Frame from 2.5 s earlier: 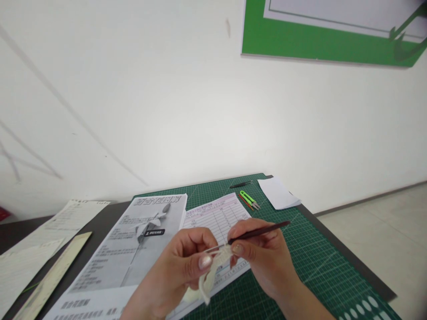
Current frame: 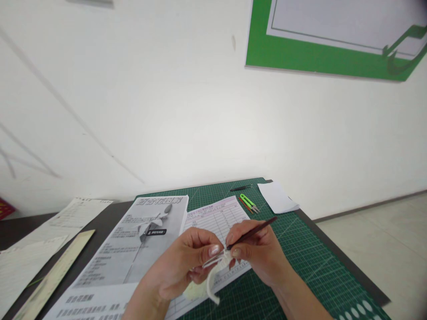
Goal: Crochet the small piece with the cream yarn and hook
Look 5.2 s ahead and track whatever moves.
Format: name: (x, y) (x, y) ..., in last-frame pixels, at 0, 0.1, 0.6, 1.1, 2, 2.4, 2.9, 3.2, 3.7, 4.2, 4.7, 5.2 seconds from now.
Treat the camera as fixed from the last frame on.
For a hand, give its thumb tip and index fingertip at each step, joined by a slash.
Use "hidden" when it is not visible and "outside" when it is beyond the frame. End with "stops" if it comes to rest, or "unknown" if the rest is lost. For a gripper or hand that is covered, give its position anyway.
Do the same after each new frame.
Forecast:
crochet hook with dark brown handle: (243, 238) (243, 238) (245, 236) (246, 236) (253, 227) (250, 234) (232, 234) (231, 236) (237, 235) (242, 229) (241, 224) (239, 224)
small cream yarn crochet piece: (218, 268) (219, 268) (222, 265) (224, 265) (232, 252) (227, 268) (214, 271) (211, 266) (212, 266) (223, 243) (221, 239) (219, 235)
left hand: (218, 244)/(216, 259) (218, 247)/(216, 258) (220, 256)/(219, 261) (222, 256)/(218, 267) (192, 282)/(182, 276) (194, 230)/(201, 215) (157, 221)/(162, 220) (184, 222)/(205, 217) (200, 221)/(204, 258) (229, 249)/(229, 220) (229, 238)/(224, 213) (225, 232)/(221, 213)
right hand: (231, 258)/(233, 243) (230, 257)/(234, 241) (231, 253)/(236, 241) (234, 256)/(238, 242) (243, 238)/(246, 228) (238, 250)/(239, 238) (223, 251)/(223, 241) (220, 254)/(223, 242) (227, 254)/(228, 240) (229, 243)/(233, 233) (236, 227)/(230, 226) (232, 228)/(234, 222)

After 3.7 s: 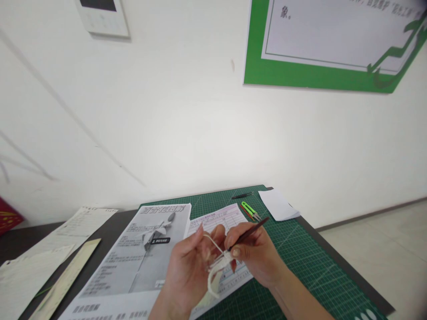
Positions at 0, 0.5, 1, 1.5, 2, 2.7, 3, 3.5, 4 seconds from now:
crochet hook with dark brown handle: (240, 240) (245, 235) (244, 230) (242, 230) (239, 229) (244, 232) (246, 233) (246, 235) (244, 230)
small cream yarn crochet piece: (218, 268) (227, 248) (226, 244) (224, 240) (225, 242) (219, 244) (216, 245) (223, 245) (223, 249)
left hand: (207, 227)/(211, 261) (234, 253)/(232, 226) (233, 243)/(228, 220) (229, 238)/(225, 220) (232, 240)/(220, 212) (226, 245)/(226, 223) (228, 253)/(227, 216) (230, 242)/(220, 209) (204, 235)/(206, 231)
right hand: (232, 258)/(232, 245) (233, 248)/(237, 238) (239, 232)/(234, 232) (235, 234)/(237, 228) (235, 232)/(235, 228) (227, 241)/(234, 232) (227, 242)/(233, 234) (228, 244)/(233, 236) (230, 243)/(236, 233)

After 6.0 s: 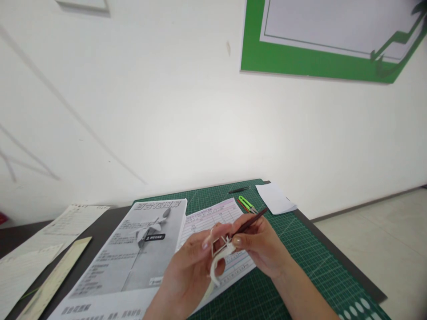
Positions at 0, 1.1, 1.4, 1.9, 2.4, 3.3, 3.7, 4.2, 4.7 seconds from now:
crochet hook with dark brown handle: (241, 230) (244, 226) (242, 225) (243, 222) (246, 267) (239, 223) (241, 221) (246, 221) (250, 221)
small cream yarn crochet piece: (220, 257) (217, 236) (219, 236) (216, 236) (213, 236) (214, 243) (217, 247) (218, 251) (219, 253)
left hand: (217, 237)/(229, 230) (225, 234)/(218, 214) (226, 232)/(219, 213) (224, 232)/(214, 209) (220, 229)/(205, 208) (224, 239)/(215, 215) (231, 242)/(221, 220) (234, 247)/(226, 225) (236, 248)/(227, 227)
right hand: (234, 244)/(236, 232) (233, 227)/(232, 226) (236, 224)/(231, 224) (236, 224)/(236, 219) (230, 253)/(221, 240) (242, 220)/(239, 220) (242, 217)/(240, 221) (247, 214)/(246, 221) (252, 212)/(249, 219)

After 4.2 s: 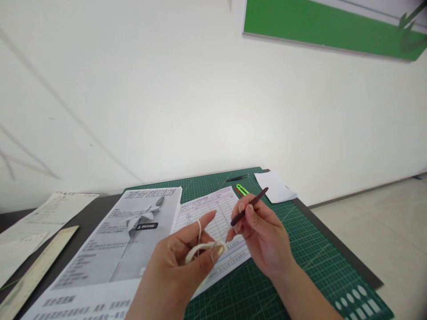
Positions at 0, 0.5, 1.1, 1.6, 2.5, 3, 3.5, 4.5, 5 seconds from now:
crochet hook with dark brown handle: (244, 212) (248, 212) (244, 212) (246, 211) (251, 223) (252, 223) (254, 230) (246, 212) (259, 212)
small cream yarn crochet piece: (209, 246) (210, 248) (211, 252) (210, 248) (213, 235) (215, 237) (212, 239) (213, 248) (217, 252)
left hand: (229, 242)/(220, 217) (231, 244)/(221, 219) (231, 248)/(226, 241) (228, 242)/(219, 217) (217, 230)/(207, 203) (217, 232)/(207, 203) (220, 233)/(204, 202) (229, 244)/(216, 216) (231, 248)/(227, 231)
right hand: (245, 205)/(243, 212) (251, 202)/(247, 210) (246, 202)/(245, 210) (248, 202)/(246, 210) (224, 233)/(231, 227) (225, 236)/(233, 229) (233, 231)/(230, 222) (248, 205)/(244, 216) (259, 208)/(253, 217)

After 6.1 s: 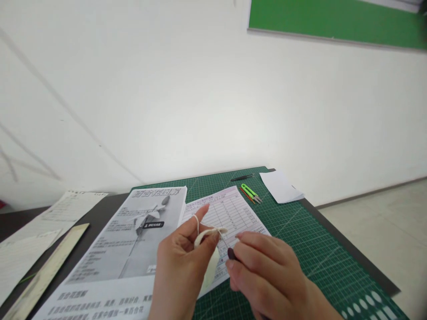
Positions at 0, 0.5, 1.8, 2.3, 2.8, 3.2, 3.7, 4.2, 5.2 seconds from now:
crochet hook with dark brown handle: (242, 271) (233, 268) (244, 264) (257, 265) (230, 267) (246, 272) (273, 263) (251, 214) (248, 217)
small cream yarn crochet piece: (210, 233) (202, 231) (201, 232) (204, 233) (201, 231) (203, 231) (202, 238) (207, 241) (207, 232)
left hand: (223, 226)/(210, 205) (212, 224)/(194, 204) (212, 229)/(200, 204) (212, 229)/(195, 203) (210, 225)/(199, 217) (214, 227)/(209, 230) (215, 234)/(213, 244) (221, 238)/(223, 240) (219, 227)/(206, 200)
right hand: (237, 277)/(223, 280) (236, 281)/(214, 286) (240, 267)/(222, 260) (236, 257)/(225, 255) (236, 285)/(217, 270) (240, 271)/(223, 261) (250, 259)/(238, 257) (249, 206)/(243, 213) (243, 212)/(241, 218)

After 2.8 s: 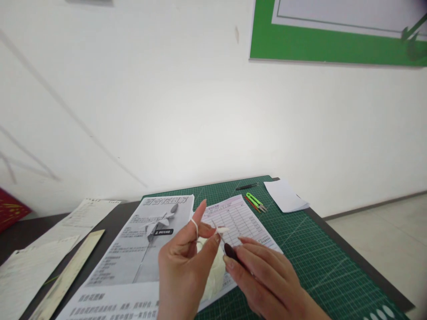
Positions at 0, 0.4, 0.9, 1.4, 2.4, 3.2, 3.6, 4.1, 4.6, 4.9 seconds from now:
crochet hook with dark brown handle: (240, 267) (255, 272) (278, 262) (258, 220) (255, 223) (259, 228) (260, 261) (261, 241) (265, 236) (266, 237)
small cream yarn crochet piece: (213, 235) (215, 235) (214, 241) (218, 245) (219, 236) (219, 235) (219, 236) (217, 240) (214, 241) (214, 243)
left hand: (221, 229)/(211, 222) (225, 231)/(220, 234) (226, 238)/(225, 247) (231, 242)/(233, 243) (229, 232)/(217, 207) (232, 228)/(210, 204) (231, 233)/(215, 205) (232, 236)/(215, 205) (230, 238)/(216, 208) (231, 242)/(215, 208)
right hand: (246, 282)/(229, 269) (249, 271)/(234, 261) (258, 260)/(248, 257) (255, 213)/(251, 219) (250, 218)/(249, 224) (251, 228)/(248, 226) (245, 262)/(237, 253) (252, 244)/(251, 239) (259, 237)/(258, 234) (263, 239)/(262, 235)

